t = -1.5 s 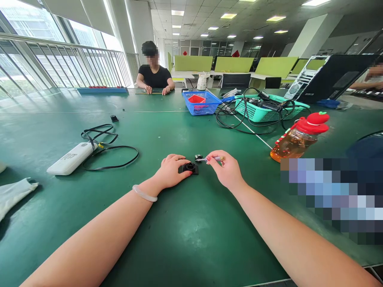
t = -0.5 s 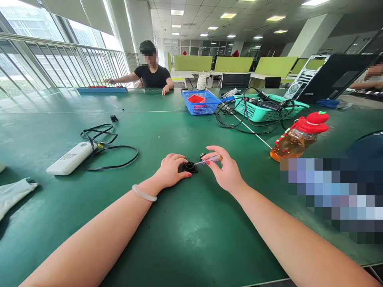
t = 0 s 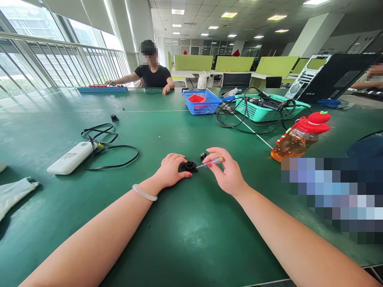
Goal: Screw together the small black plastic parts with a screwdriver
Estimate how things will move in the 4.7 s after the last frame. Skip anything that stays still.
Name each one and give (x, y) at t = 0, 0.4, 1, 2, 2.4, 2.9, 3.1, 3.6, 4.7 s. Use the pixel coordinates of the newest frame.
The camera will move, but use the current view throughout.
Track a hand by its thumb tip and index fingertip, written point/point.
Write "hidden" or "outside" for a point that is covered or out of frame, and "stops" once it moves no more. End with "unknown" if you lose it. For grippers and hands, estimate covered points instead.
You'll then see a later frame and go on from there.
small purple screwdriver: (210, 163) (207, 163) (201, 168) (213, 155) (219, 152) (211, 159) (214, 160) (216, 159) (207, 166)
flat black plastic frame: (187, 169) (188, 169) (185, 168) (185, 154) (178, 159) hidden hidden hidden (45, 203)
square black plastic housing: (190, 166) (190, 165) (189, 166) (189, 165) (189, 165) (188, 166) (186, 166) (192, 178) (59, 221)
small black lens module: (204, 156) (204, 156) (204, 156) (204, 156) (204, 156) (197, 168) (192, 170) (198, 177) (78, 207)
left hand: (191, 175)/(187, 164) (191, 175)/(188, 164) (191, 175)/(188, 165) (185, 157)/(183, 147) (178, 160)/(177, 156) (192, 170)/(193, 160) (196, 175)/(193, 159) (201, 181)/(200, 175) (39, 206)/(45, 193)
right hand: (209, 162)/(206, 152) (210, 161)/(206, 152) (199, 169)/(195, 162) (214, 157)/(211, 152) (220, 150)/(219, 147) (210, 158)/(209, 151) (213, 159)/(213, 152) (216, 156)/(215, 149) (206, 166)/(203, 158)

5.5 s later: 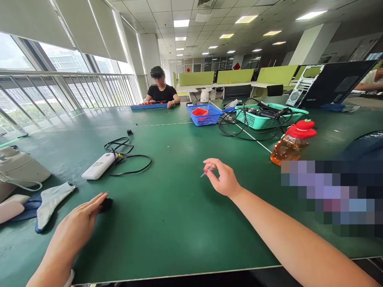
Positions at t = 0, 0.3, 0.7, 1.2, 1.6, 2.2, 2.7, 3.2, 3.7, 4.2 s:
small purple screwdriver: (209, 170) (208, 170) (209, 170) (209, 170) (210, 169) (210, 170) (211, 171) (205, 172) (206, 176) (202, 179)
flat black plastic frame: (93, 202) (94, 204) (96, 207) (88, 201) (112, 198) (121, 200) (193, 172) stops
square black plastic housing: (107, 205) (107, 205) (107, 205) (107, 205) (111, 203) (120, 201) (192, 170) stops
left hand: (98, 206)/(111, 191) (108, 210)/(111, 196) (97, 210)/(99, 195) (83, 203)/(86, 192) (102, 202)/(116, 192) (118, 203)/(124, 194) (190, 173)/(195, 171) (193, 172)/(195, 164) stops
right hand: (208, 170)/(204, 164) (208, 169)/(204, 165) (208, 169)/(204, 164) (209, 169)/(205, 164) (210, 168)/(206, 163) (210, 168)/(206, 163) (208, 172)/(204, 166) (205, 173)/(201, 172) (205, 176)/(199, 177) (204, 180)/(198, 186)

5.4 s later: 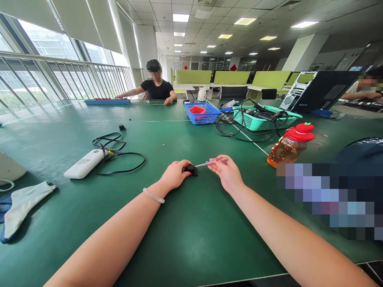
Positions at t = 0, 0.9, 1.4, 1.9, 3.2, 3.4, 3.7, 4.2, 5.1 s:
small purple screwdriver: (211, 163) (211, 165) (208, 167) (206, 167) (208, 166) (208, 168) (203, 172) (208, 166) (210, 162)
flat black plastic frame: (190, 171) (189, 172) (190, 171) (190, 172) (190, 173) (190, 172) (188, 172) (190, 173) (185, 161)
left hand: (189, 173)/(192, 166) (189, 173)/(191, 166) (189, 173)/(191, 165) (189, 173)/(190, 161) (190, 175)/(192, 166) (190, 176)/(192, 166) (191, 178)/(192, 166) (192, 177)/(193, 167) (183, 164)/(186, 156)
right hand: (213, 157)/(218, 159) (212, 162)/(215, 163) (207, 168)/(208, 169) (206, 169)/(204, 169) (208, 165)/(209, 164) (208, 167)/(207, 166) (203, 172)/(201, 172) (209, 166)/(208, 165) (211, 164)/(210, 163)

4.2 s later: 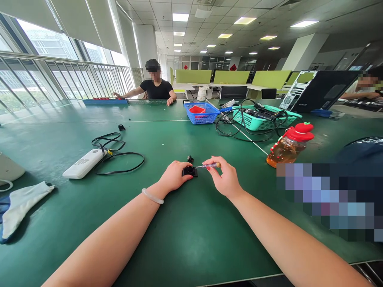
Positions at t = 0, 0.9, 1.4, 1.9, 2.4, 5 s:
flat black plastic frame: (190, 173) (185, 161) (177, 164) (169, 167) (160, 170) hidden
square black plastic housing: (190, 171) (191, 172) (191, 171) (180, 166) (183, 171) (61, 217)
small black lens module: (190, 159) (190, 159) (190, 159) (187, 165) (189, 168) (70, 213)
left hand: (191, 177)/(193, 167) (183, 164)/(186, 156) (196, 175)/(197, 166) (184, 169)/(181, 159) (190, 172)/(190, 163) unknown
right hand: (209, 165)/(208, 165) (211, 164)/(209, 163) (207, 165)/(203, 165) (204, 168)/(200, 169) (209, 161)/(208, 161) (207, 164)/(206, 164)

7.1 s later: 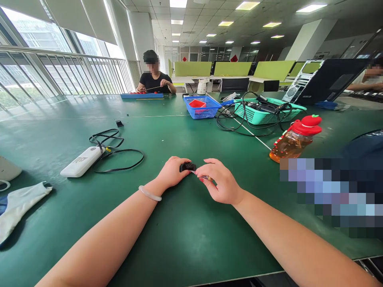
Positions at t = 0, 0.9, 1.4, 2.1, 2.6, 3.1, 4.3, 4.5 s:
small purple screwdriver: (203, 176) (205, 170) (206, 170) (205, 174) (206, 171) (208, 163) stops
small black lens module: (191, 165) (191, 164) (190, 164) (191, 164) (190, 163) (190, 163) (207, 160) (207, 160)
right hand: (204, 177)/(197, 180) (205, 171)/(202, 173) (208, 170)/(205, 172) (208, 176)/(202, 180) (208, 172)/(204, 176) (210, 161)/(211, 162) (212, 159)/(213, 160) (208, 161)/(209, 162)

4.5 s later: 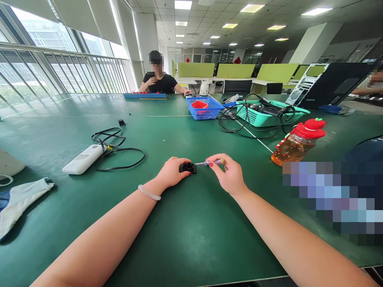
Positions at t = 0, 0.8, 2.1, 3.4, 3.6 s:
small purple screwdriver: (210, 163) (203, 171) (223, 155) (226, 163) (226, 164)
flat black plastic frame: (187, 169) (187, 169) (179, 163) hidden hidden
square black plastic housing: (188, 167) (188, 167) (188, 167) (194, 181) (194, 184)
small black lens module: (208, 162) (208, 162) (208, 162) (200, 181) (201, 184)
left hand: (189, 173)/(191, 163) (190, 175)/(192, 164) (178, 163)/(182, 162) (206, 192)/(206, 179) (207, 194)/(205, 182)
right hand: (209, 162)/(209, 163) (204, 171)/(201, 172) (226, 152)/(225, 153) (232, 150)/(230, 152) (227, 154)/(226, 155)

